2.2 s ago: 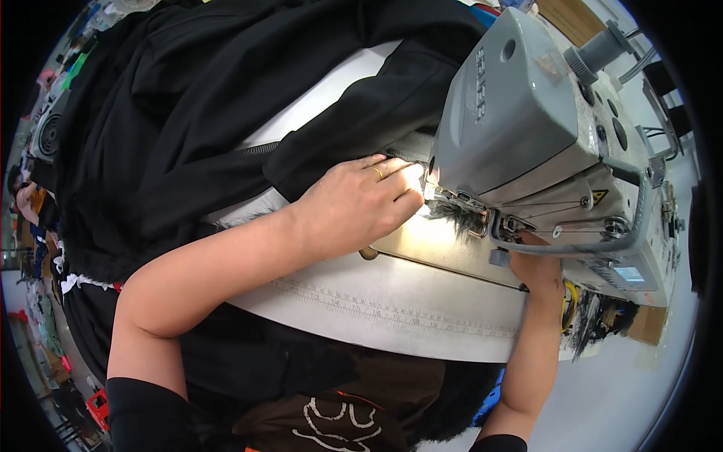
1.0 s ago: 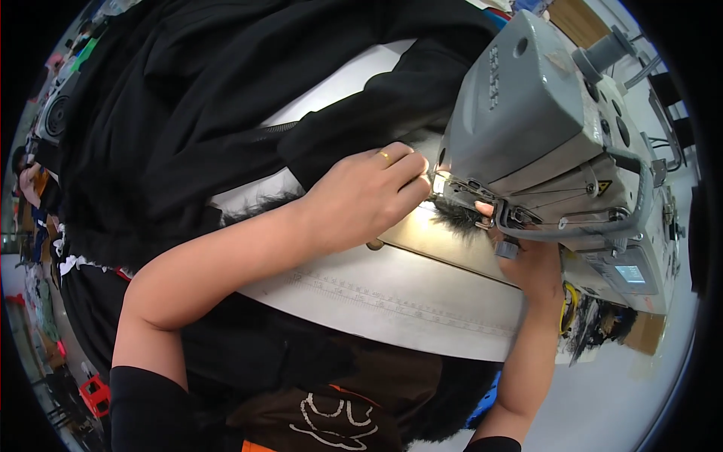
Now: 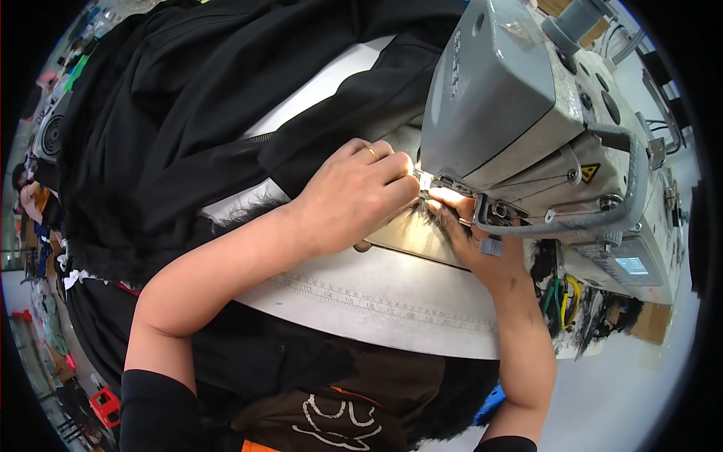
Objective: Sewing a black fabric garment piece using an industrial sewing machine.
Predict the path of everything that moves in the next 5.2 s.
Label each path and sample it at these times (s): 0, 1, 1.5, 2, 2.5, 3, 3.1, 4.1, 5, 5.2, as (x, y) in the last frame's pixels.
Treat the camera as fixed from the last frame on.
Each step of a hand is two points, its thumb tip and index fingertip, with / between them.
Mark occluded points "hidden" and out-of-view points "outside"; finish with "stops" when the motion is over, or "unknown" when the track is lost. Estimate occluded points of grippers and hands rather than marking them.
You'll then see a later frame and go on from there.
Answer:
black fabric garment: (350, 111) (349, 115) (346, 117) (340, 114) (344, 120) (338, 124) (341, 123) (349, 126) (335, 124) (336, 126)
black fur trim strip: (425, 211) (431, 201) (430, 198) (426, 193) (428, 199) (428, 198) (430, 199) (442, 202) (431, 196) (416, 196)
left hand: (405, 201)/(402, 191) (384, 203)/(391, 192) (382, 197)/(393, 179) (368, 192)/(377, 181) (372, 196)/(382, 184) (375, 193)/(387, 180) (378, 195)/(391, 180) (383, 202)/(392, 186) (388, 194)/(401, 177) (377, 198)/(384, 180)
right hand: (442, 217)/(447, 207) (458, 219)/(450, 206) (448, 209)/(450, 203) (464, 218)/(463, 208) (476, 220)/(477, 216) (495, 225)/(475, 203) (498, 224)/(480, 203) (512, 234)/(519, 215) (458, 217)/(461, 197) (464, 217)/(458, 202)

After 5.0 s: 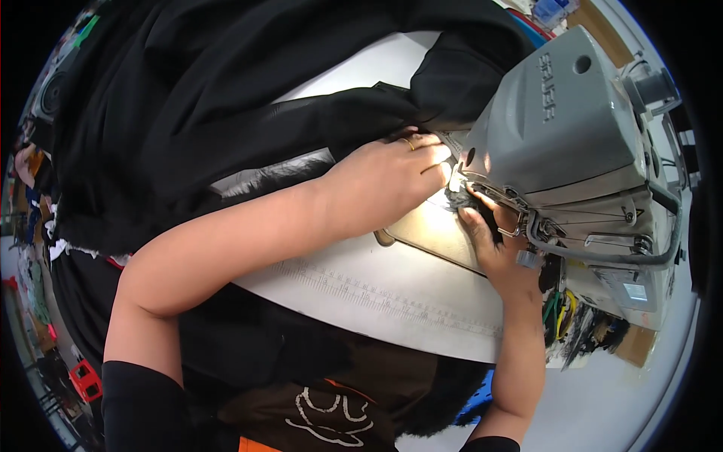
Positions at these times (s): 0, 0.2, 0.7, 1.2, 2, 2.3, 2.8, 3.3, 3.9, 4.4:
black fabric garment: (367, 111) (370, 114) (381, 58) (393, 71) (384, 92) (380, 103) (378, 108) (375, 108) (374, 107) (382, 107)
black fur trim strip: (454, 198) (442, 197) (427, 180) (417, 192) (419, 210) (423, 218) (422, 220) (425, 216) (422, 217) (449, 204)
left hand: (414, 191)/(431, 176) (405, 193)/(416, 177) (403, 154)/(427, 137) (400, 160)/(420, 155) (363, 186)/(378, 166) (377, 201)/(402, 171) (380, 214)/(413, 198) (404, 212)/(412, 197) (384, 210)/(405, 192) (402, 192)/(403, 186)
right hand: (474, 222)/(480, 203) (482, 223)/(479, 208) (490, 236)/(483, 223) (493, 240)/(478, 218) (479, 235)/(475, 225) (478, 232)/(477, 223) (475, 235)/(462, 219) (484, 239)/(464, 225) (488, 241)/(463, 225) (507, 233)/(501, 212)

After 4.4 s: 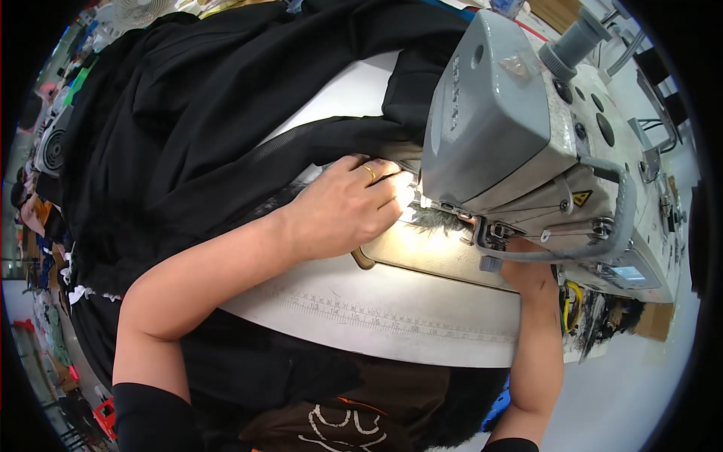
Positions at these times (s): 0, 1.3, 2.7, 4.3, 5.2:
black fabric garment: (350, 136) (346, 131) (313, 124) (344, 142) (333, 134)
black fur trim strip: (429, 217) (440, 213) (373, 216) (428, 216) (422, 208)
left hand: (378, 214)/(378, 208) (379, 201)/(376, 197) (365, 188)/(386, 179) (377, 215)/(376, 207) (377, 191)/(386, 185)
right hand: (496, 234)/(487, 214) (487, 229)/(494, 215) (446, 237)/(446, 226) (501, 240)/(503, 216) (498, 232)/(500, 222)

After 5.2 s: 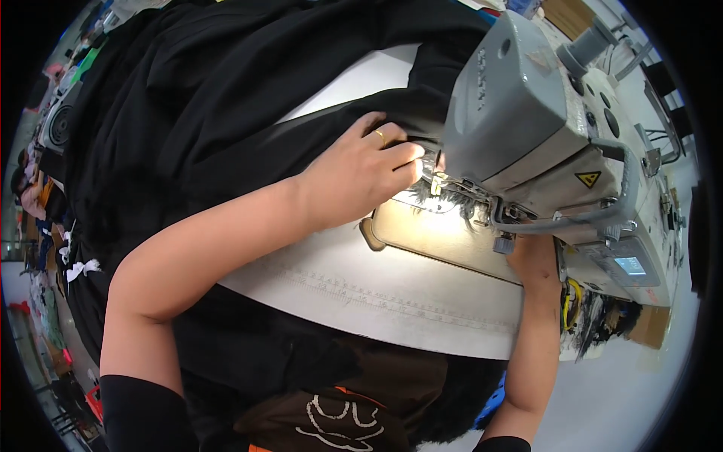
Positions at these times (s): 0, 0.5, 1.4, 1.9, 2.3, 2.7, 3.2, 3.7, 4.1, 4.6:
black fabric garment: (345, 119) (349, 126) (358, 136) (338, 139) (342, 137) (338, 136) (326, 137) (328, 139) (338, 139) (337, 137)
black fur trim strip: (429, 197) (417, 223) (430, 217) (445, 213) (450, 215) (452, 209) (456, 204) (447, 218) (432, 219) (431, 212)
left hand: (386, 177)/(396, 171) (384, 219)/(399, 201) (382, 211)/(395, 199) (395, 201)/(398, 193) (396, 199)/(399, 194) (397, 195)/(399, 191) (398, 189)/(405, 184) (405, 196)/(411, 188) (427, 208)/(417, 195) (409, 204)/(415, 193)
right hand: (502, 226)/(504, 217) (435, 224)/(438, 207) (478, 232)/(475, 222) (490, 228)/(486, 213) (495, 233)/(500, 219) (491, 225)/(500, 217) (496, 223)/(504, 220) (492, 231)/(488, 219) (446, 221)/(448, 201) (453, 214)/(448, 198)

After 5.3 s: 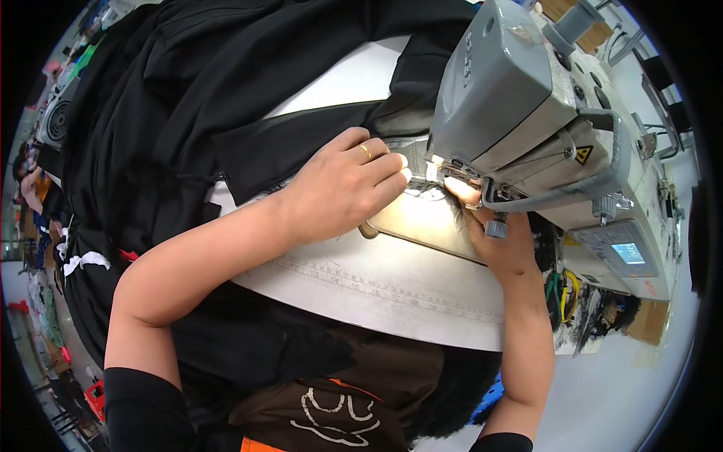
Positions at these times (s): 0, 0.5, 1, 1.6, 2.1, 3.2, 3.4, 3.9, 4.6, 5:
black fabric garment: (322, 127) (320, 122) (317, 127) (328, 47) (366, 42) (369, 47) (368, 50) stops
black fur trim strip: (429, 192) (435, 192) (432, 195) (327, 194) (330, 175) (435, 194) (435, 195) (440, 196) (448, 200) (450, 196)
left hand: (383, 187)/(391, 178) (379, 183)/(388, 174) (387, 179)/(403, 170) (372, 87)/(372, 69) (391, 212)/(411, 199) (386, 177)/(399, 175) (385, 179)/(394, 178) (390, 183)/(393, 180) (389, 181)/(395, 176) (392, 176)/(394, 174)
right hand: (466, 213)/(465, 190) (497, 219)/(489, 200) (494, 218)/(494, 204) (493, 224)/(494, 213) (470, 213)/(464, 194) (482, 216)/(483, 204) (483, 218)/(485, 209) (492, 222)/(487, 203) (497, 222)/(500, 208) (493, 222)/(479, 198)

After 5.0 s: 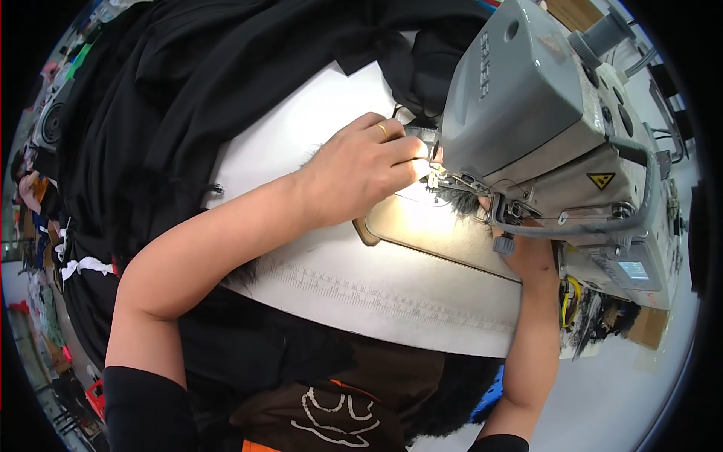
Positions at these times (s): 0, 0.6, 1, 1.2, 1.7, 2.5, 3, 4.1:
black fur trim strip: (452, 198) (455, 199) (431, 211) (409, 205) (389, 207) (412, 207) (412, 210) (412, 199)
left hand: (393, 179)/(395, 177) (404, 181)/(405, 171) (395, 209)/(415, 195) (396, 199)/(413, 180) (357, 197)/(381, 185) (388, 193)/(399, 181) (379, 206)/(406, 189) (391, 196)/(398, 189)
right hand: (495, 223)/(481, 199) (501, 212)/(490, 196) (467, 217)/(453, 204) (459, 217)/(438, 204) (457, 228)/(461, 223) (478, 225)/(474, 224) (476, 224)/(470, 220) (489, 233)/(488, 225)

